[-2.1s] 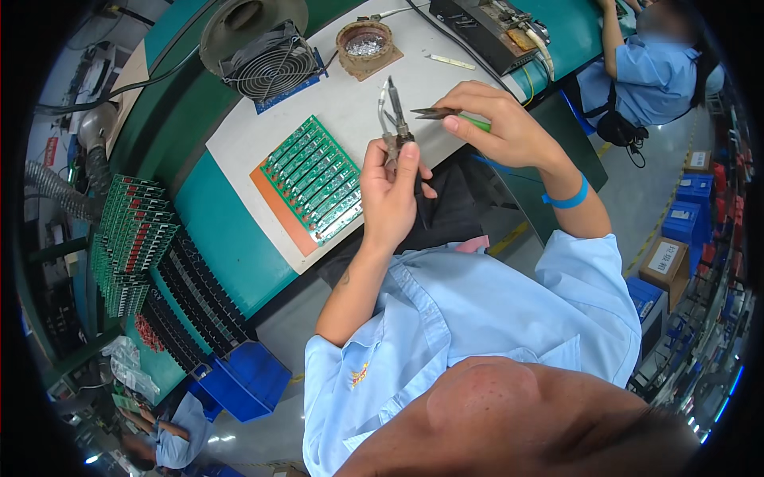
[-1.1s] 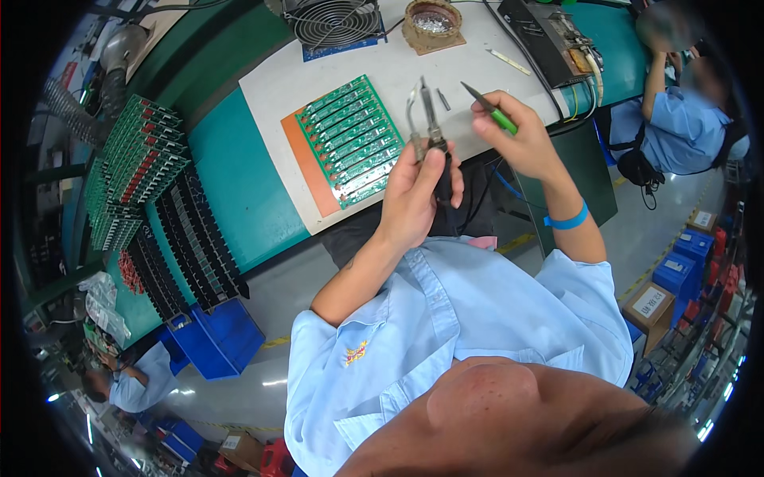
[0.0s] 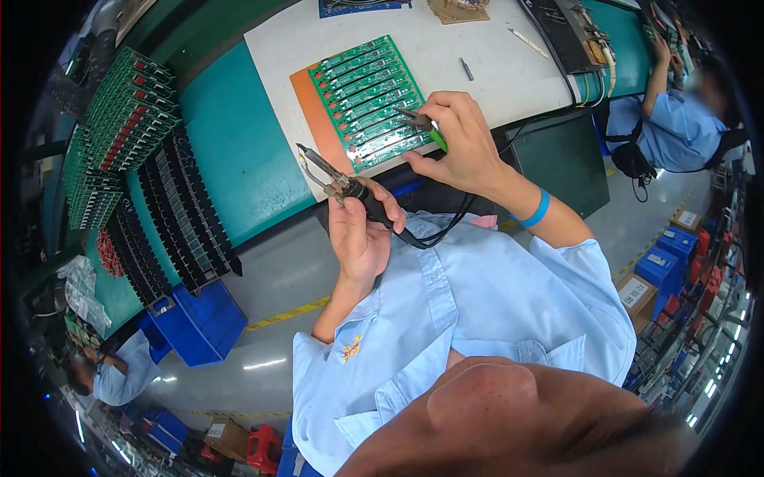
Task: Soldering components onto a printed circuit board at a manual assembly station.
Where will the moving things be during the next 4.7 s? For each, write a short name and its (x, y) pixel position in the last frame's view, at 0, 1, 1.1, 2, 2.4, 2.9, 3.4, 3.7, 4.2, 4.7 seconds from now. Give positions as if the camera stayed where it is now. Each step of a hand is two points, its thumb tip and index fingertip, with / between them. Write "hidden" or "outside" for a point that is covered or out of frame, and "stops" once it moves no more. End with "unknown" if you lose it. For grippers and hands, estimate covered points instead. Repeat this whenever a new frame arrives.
black soldering iron with solder feed tube: (357, 191) (347, 196) (344, 195) (458, 101) (468, 100) (460, 87) (464, 94) (463, 94) (464, 92) (471, 96)
green-handled needle-nose pliers: (432, 130) (404, 145) (402, 138) (508, 102) (501, 103) (520, 64) (523, 54) stops
green circuit board panel: (371, 103) (368, 94) (365, 91) (356, 72) stops
orange backing pad: (320, 122) (323, 121) (321, 119) (308, 99) stops
metal soldering iron sleeve with nut: (325, 168) (315, 176) (311, 175) (468, 67) (483, 68) (466, 53) (471, 59) (471, 61) (472, 58) (481, 62)
metal soldering tip: (300, 147) (285, 158) (281, 158) (465, 40) (480, 45) (457, 27) (464, 35) (463, 36) (464, 34) (471, 37)
left hand: (343, 197)/(360, 178) (335, 201)/(354, 182) (328, 203)/(348, 183) (469, 109)/(444, 105) (475, 109)/(458, 103) (463, 91)/(455, 90) (468, 103)/(455, 97) stops
right hand: (415, 148)/(416, 117) (409, 146)/(404, 126) (408, 141)/(401, 122) (511, 109)/(506, 92) (506, 107)/(498, 92) (523, 66)/(531, 50) (490, 71)/(508, 56) (488, 84)/(509, 68) (494, 77)/(516, 68) (496, 71)/(518, 67)

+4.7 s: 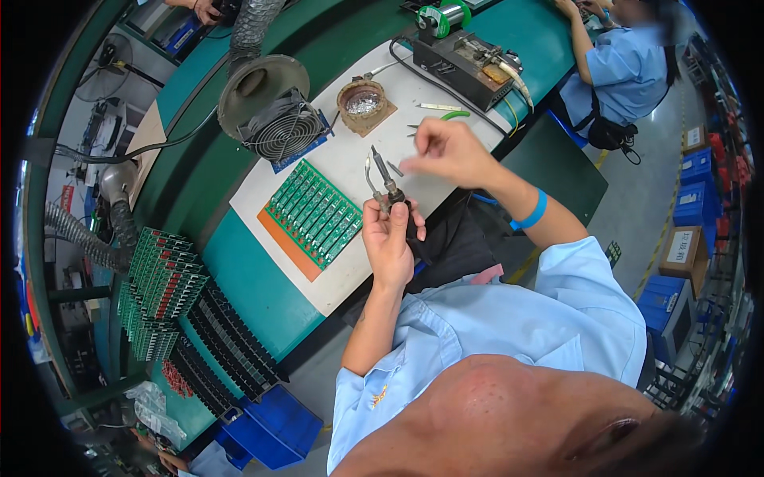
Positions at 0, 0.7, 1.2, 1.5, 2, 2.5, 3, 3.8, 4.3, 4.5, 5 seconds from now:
green-handled needle-nose pliers: (441, 122) (437, 131) (455, 103) (431, 158) (415, 165) (405, 138) (392, 90) (393, 158) (406, 137) (438, 108) (438, 69)
metal soldering iron sleeve with nut: (384, 172) (371, 173) (368, 173) (372, 173) (383, 173) (375, 136) (360, 92) (362, 103) stops
metal soldering tip: (374, 149) (358, 153) (354, 152) (359, 151) (376, 150) (382, 162) (374, 164) (370, 164) (376, 127) (416, 101) (422, 68)
right hand: (411, 162)/(426, 147) (436, 144)/(447, 136) (462, 119)/(465, 122) (433, 166)/(433, 158) (419, 177)/(418, 166) (405, 146)/(407, 140) (389, 99)/(394, 88) (408, 165)/(410, 156) (413, 147)/(417, 139) (449, 109)/(454, 100) (449, 61)/(456, 54)

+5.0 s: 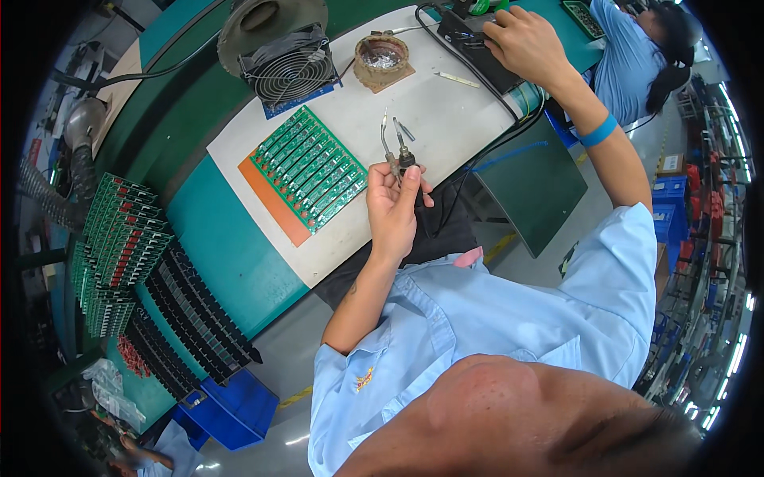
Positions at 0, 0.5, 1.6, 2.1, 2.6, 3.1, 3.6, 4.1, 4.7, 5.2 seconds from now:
black soldering iron with solder feed tube: (407, 161) (395, 171) (389, 184) (400, 181) (404, 182) (407, 182) (405, 181) (395, 180) (393, 178) (396, 171)
green-handled needle-nose pliers: (487, 39) (483, 40) (456, 99) (456, 99) (456, 99) (450, 102) (446, 104) (449, 93) (401, 44) (430, 66)
metal soldering iron sleeve with nut: (382, 55) (382, 55) (382, 55) (382, 55) (382, 55) (382, 55) (382, 55) (382, 55) (379, 57) (385, 77)
metal soldering tip: (406, 130) (406, 130) (399, 118) (393, 117) (392, 122) (398, 137) (394, 140) (377, 143) (375, 141) (382, 132)
left hand: (414, 170)/(406, 166) (401, 180)/(391, 174) (395, 194)/(385, 188) (408, 192)/(397, 184) (412, 193)/(401, 183) (416, 192)/(403, 184) (414, 191)/(403, 183) (399, 189)/(397, 184) (400, 189)/(389, 184) (405, 180)/(392, 177)
right hand: (486, 36)/(495, 32) (481, 53)/(489, 43) (403, 130)/(400, 121) (398, 119)/(386, 110) (396, 126)/(387, 114) (403, 137)/(397, 131) (444, 116)/(440, 101) (444, 105)/(442, 80) (394, 46)/(399, 39) (426, 72)/(418, 66)

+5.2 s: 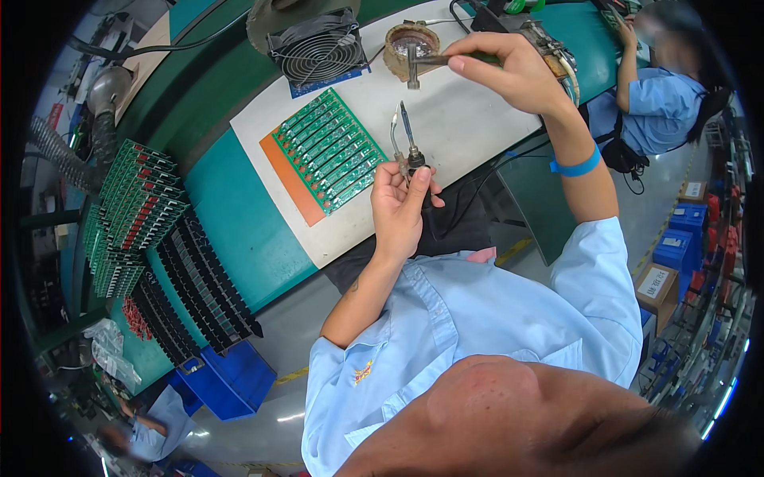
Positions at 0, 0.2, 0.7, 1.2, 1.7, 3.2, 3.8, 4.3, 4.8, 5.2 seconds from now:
black soldering iron with solder feed tube: (417, 161) (422, 162) (425, 164) (425, 162) (428, 165) hidden (435, 167) stops
green-handled needle-nose pliers: (457, 60) (457, 69) (457, 83) (461, 117) (464, 102) (456, 113) (457, 108) (455, 110) (468, 121) (474, 125)
metal soldering iron sleeve with nut: (413, 67) (412, 78) (413, 98) (419, 130) (423, 135) (433, 136) (433, 136) (432, 135) (423, 135) (430, 139)
metal soldering tip: (406, 122) (413, 123) (418, 127) (413, 106) (418, 109) hidden (429, 111) (430, 110) (419, 110) (428, 114)
right hand: (455, 65)/(447, 59) (455, 74)/(448, 69) (453, 87)/(447, 83) (462, 125)/(455, 117) (448, 150)/(439, 109) (447, 165)/(437, 116) (442, 165)/(436, 111) (441, 163)/(433, 116) (457, 139)/(448, 115) (463, 136)/(453, 127)

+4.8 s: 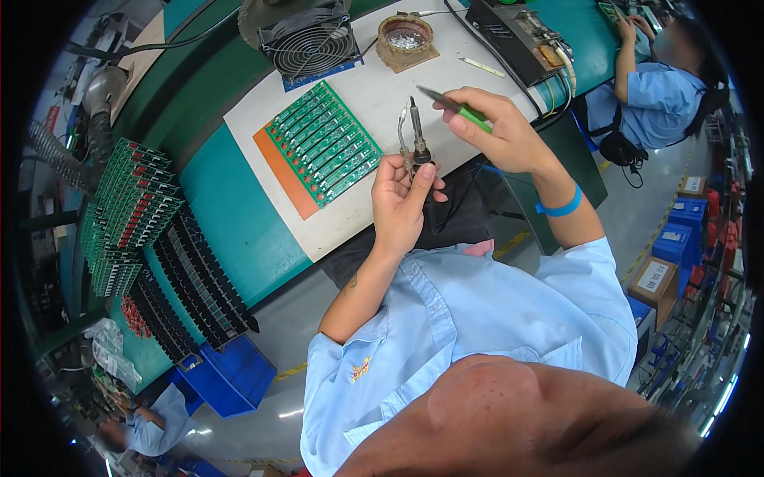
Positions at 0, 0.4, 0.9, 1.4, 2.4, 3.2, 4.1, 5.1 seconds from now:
green-handled needle-nose pliers: (460, 110) (465, 114) (466, 106) (464, 110) (454, 141) (456, 144) (452, 133) (462, 119)
left hand: (430, 169)/(414, 162) (429, 173)/(421, 164) (429, 176)/(422, 168) (428, 173)/(414, 168) (421, 169)/(411, 160) (425, 163)/(411, 159) (408, 163)/(411, 153) (425, 167)/(407, 167)
right hand: (451, 130)/(441, 106) (458, 127)/(447, 118) (463, 130)/(449, 119) (459, 123)/(452, 113) (456, 156)/(444, 140) (454, 155)/(448, 142) (449, 147)/(439, 133) (456, 130)/(452, 115)

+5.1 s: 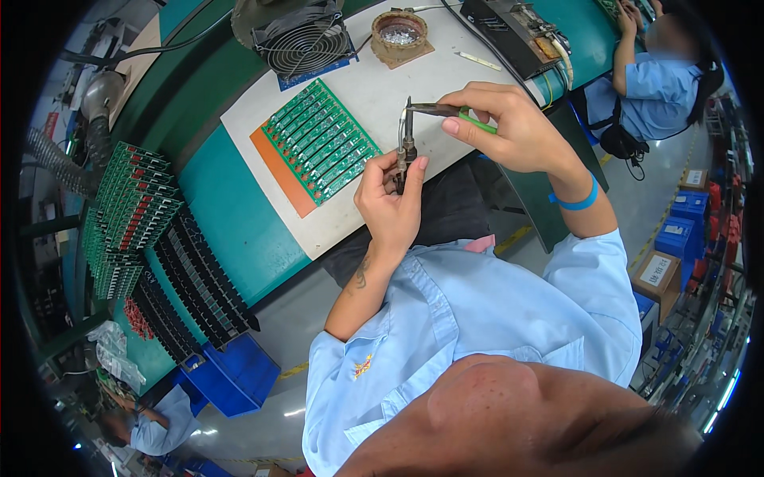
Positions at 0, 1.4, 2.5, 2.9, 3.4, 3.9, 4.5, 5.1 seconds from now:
green-handled needle-nose pliers: (457, 113) (460, 110) (461, 105) (452, 131) (444, 133) (442, 136) (442, 134) (453, 109)
metal soldering iron sleeve with nut: (408, 125) (412, 124) (405, 120) (394, 121) (402, 125) (411, 130) (410, 125) (392, 119)
metal soldering tip: (409, 101) (412, 100) (401, 95) (386, 95) (400, 98) (408, 104) (405, 98) (384, 95)
left hand: (421, 163)/(404, 163) (423, 162)/(400, 160) (415, 162)/(405, 155) (404, 160)/(400, 148) (396, 162)/(410, 152) (400, 164)/(423, 159) (404, 162)/(416, 152) (412, 163)/(405, 145)
right hand: (452, 124)/(447, 109) (455, 121)/(453, 105) (460, 117)/(455, 99) (452, 143)/(441, 128) (444, 148)/(431, 134) (438, 154)/(425, 144) (442, 148)/(429, 139) (448, 124)/(438, 109)

